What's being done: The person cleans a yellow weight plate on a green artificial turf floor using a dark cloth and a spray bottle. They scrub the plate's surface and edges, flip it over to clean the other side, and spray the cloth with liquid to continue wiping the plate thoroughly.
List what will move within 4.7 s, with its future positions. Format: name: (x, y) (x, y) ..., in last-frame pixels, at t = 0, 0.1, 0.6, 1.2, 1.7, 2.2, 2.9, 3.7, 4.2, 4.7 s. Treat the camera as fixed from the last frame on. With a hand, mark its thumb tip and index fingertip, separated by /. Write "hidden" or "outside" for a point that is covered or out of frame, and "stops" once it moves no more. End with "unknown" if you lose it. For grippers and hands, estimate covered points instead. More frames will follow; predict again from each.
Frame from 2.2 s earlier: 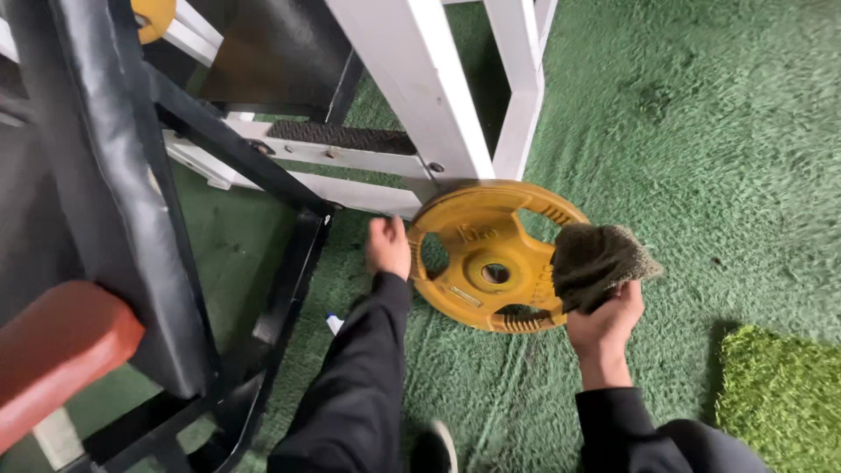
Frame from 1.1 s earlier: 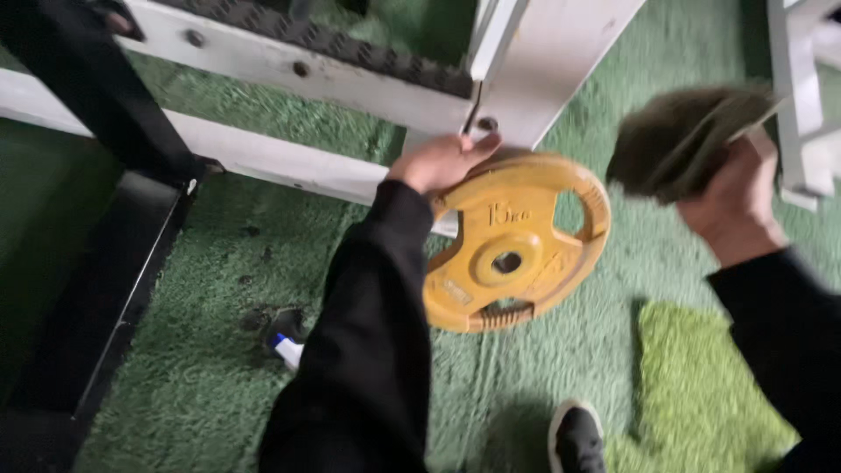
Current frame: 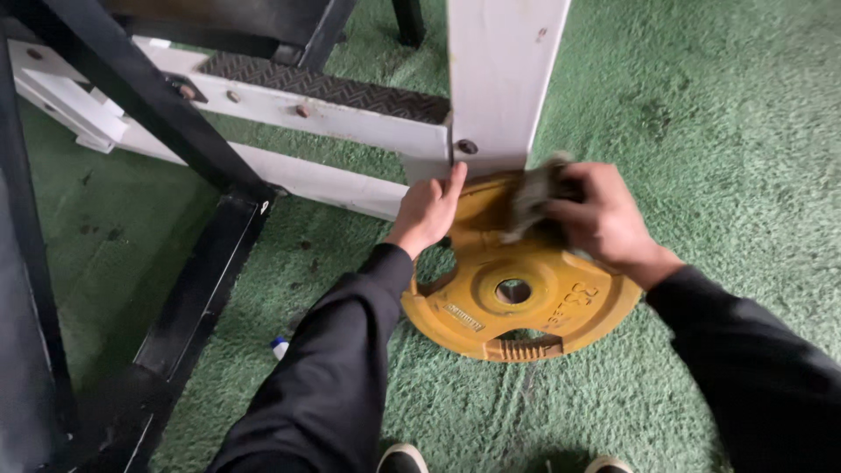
yellow weight plate: (515, 276) (513, 275) (508, 284) (502, 285) (505, 289) (507, 287) (512, 289) (515, 292) (510, 294) (509, 286)
dark olive cloth: (539, 197) (542, 195) (507, 203) (485, 206) (491, 204) (515, 209) (584, 224) (518, 213) (553, 225) (567, 220)
right hand: (536, 210)/(547, 210) (554, 213)/(550, 212) (529, 197)/(531, 204) (507, 196)/(505, 190) (514, 194)/(512, 195) (524, 200)/(523, 204) (594, 247)/(595, 236) (545, 204)/(535, 205) (572, 197)/(567, 194) (579, 200)/(576, 197)

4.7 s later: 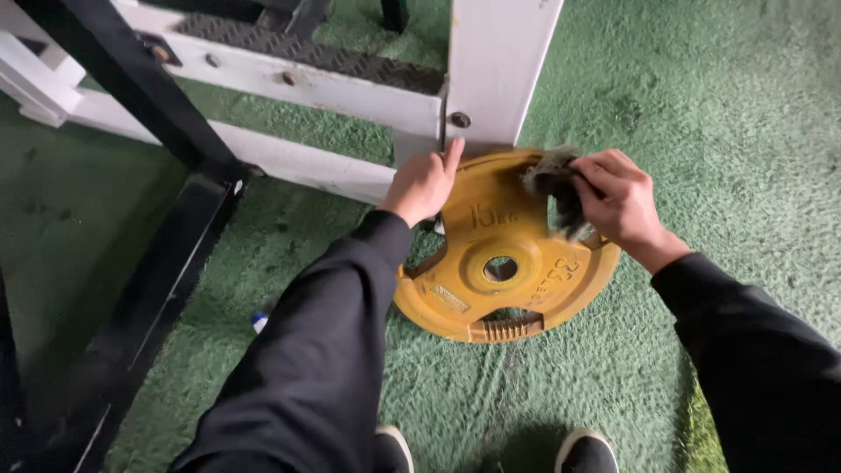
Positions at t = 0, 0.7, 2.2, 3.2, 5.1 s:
dark olive cloth: (559, 192) (511, 177) (548, 174) (818, 129) (497, 201)
left hand: (467, 144)/(446, 181) (466, 155)/(447, 170) (467, 141)/(445, 181) (457, 148)/(445, 167) (440, 135)/(440, 150)
right hand: (571, 172)/(568, 169) (537, 170)/(527, 166) (565, 169)/(562, 162) outside/(793, 107) (507, 194)/(524, 194)

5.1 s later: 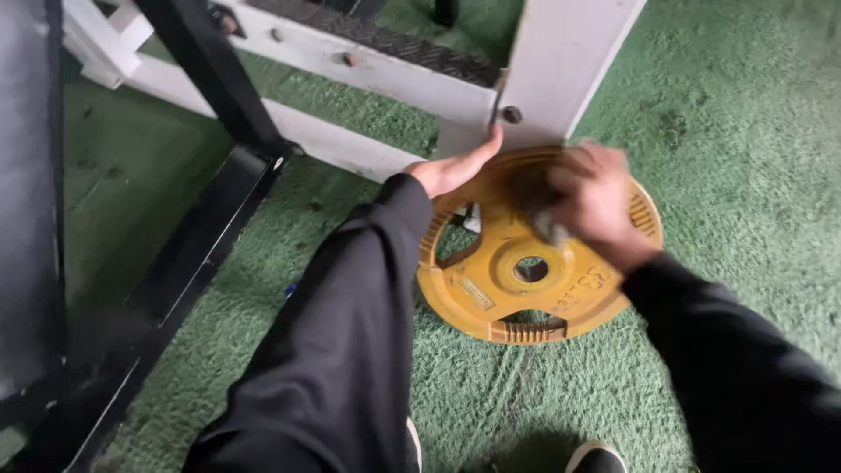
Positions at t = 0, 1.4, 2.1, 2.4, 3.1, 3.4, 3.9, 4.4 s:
yellow weight plate: (535, 252) (540, 258) (544, 250) (538, 249) (541, 263) (531, 257) (528, 256) (519, 259)
dark olive cloth: (536, 197) (590, 222) (527, 210) (587, 217) (519, 233) (520, 221) (511, 238) (509, 245)
left hand: (492, 124)/(484, 141) (537, 144)/(482, 168) (541, 142)/(486, 180) (532, 142)/(477, 175) (527, 147)/(481, 178) (521, 145)/(479, 180) (520, 152)/(481, 180) (515, 159)/(477, 195)
right hand: (547, 191)/(565, 192) (618, 199)/(616, 207) (549, 194)/(551, 199) (622, 200)/(626, 206) (516, 198)/(526, 204) (535, 193)/(541, 193) (508, 204)/(503, 205) (509, 202)/(505, 207)

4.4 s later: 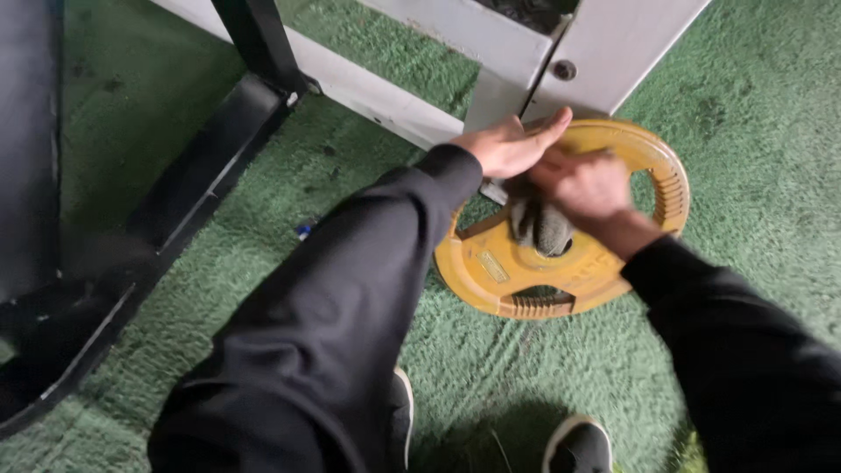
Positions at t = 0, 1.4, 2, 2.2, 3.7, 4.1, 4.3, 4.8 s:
dark olive cloth: (536, 214) (570, 185) (549, 192) (553, 198) (508, 188) (528, 199) (548, 176) (545, 183)
left hand: (585, 110)/(518, 153) (577, 97)/(517, 123) (570, 107)/(523, 129) (554, 99)/(539, 113) (543, 86)/(526, 106) (527, 81)/(534, 106) (533, 95)/(538, 106) (545, 93)/(548, 100)
right hand: (544, 168)/(539, 173) (606, 164)/(602, 149) (581, 159)/(575, 158) (592, 163)/(588, 159) (521, 168)/(518, 168) (528, 169)/(522, 152) (560, 147)/(551, 119) (559, 155)/(551, 133)

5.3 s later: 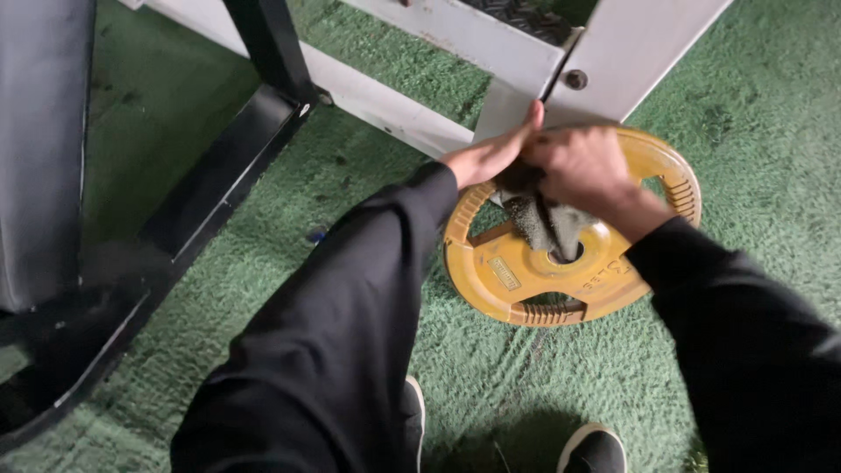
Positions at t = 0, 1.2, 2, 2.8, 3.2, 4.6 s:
yellow weight plate: (569, 234) (573, 236) (574, 226) (586, 211) (621, 193) (575, 210)
dark olive cloth: (541, 210) (550, 202) (586, 196) (604, 200) (606, 181) (596, 185)
left hand: (548, 99)/(558, 123) (538, 100)/(531, 121) (546, 97)/(533, 126) (552, 132)/(532, 157) (584, 94)/(549, 124) (499, 177)/(490, 145)
right hand: (550, 180)/(543, 167) (571, 160)/(565, 141) (637, 163)/(638, 150) (661, 174)/(645, 156) (653, 173)/(652, 159) (637, 152)/(648, 158)

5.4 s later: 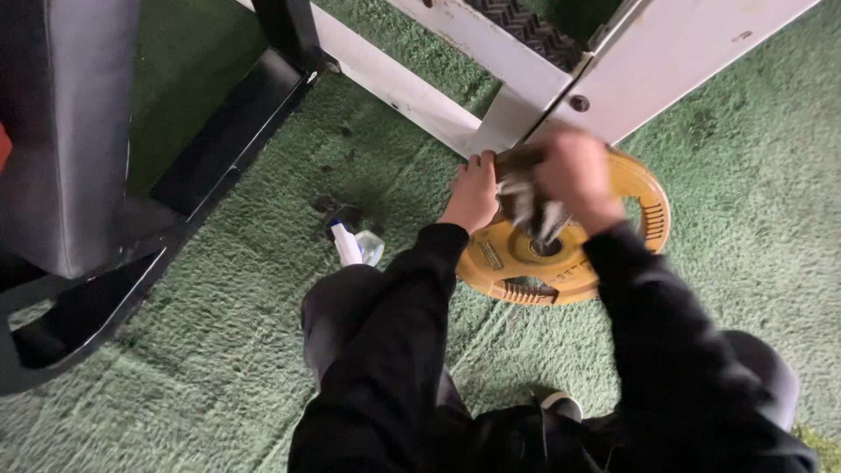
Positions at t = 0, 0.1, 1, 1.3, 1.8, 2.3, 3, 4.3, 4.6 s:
dark olive cloth: (526, 194) (517, 208) (525, 202) (524, 190) (522, 196) (529, 197) (523, 193) (527, 197) (580, 196)
right hand: (548, 171)/(540, 156) (531, 177)/(523, 165) (531, 180)/(524, 162) (538, 159)/(532, 146) (535, 171)/(528, 157) (542, 165)/(535, 150) (537, 172)/(532, 158) (547, 175)/(554, 168) (608, 178)/(612, 175)

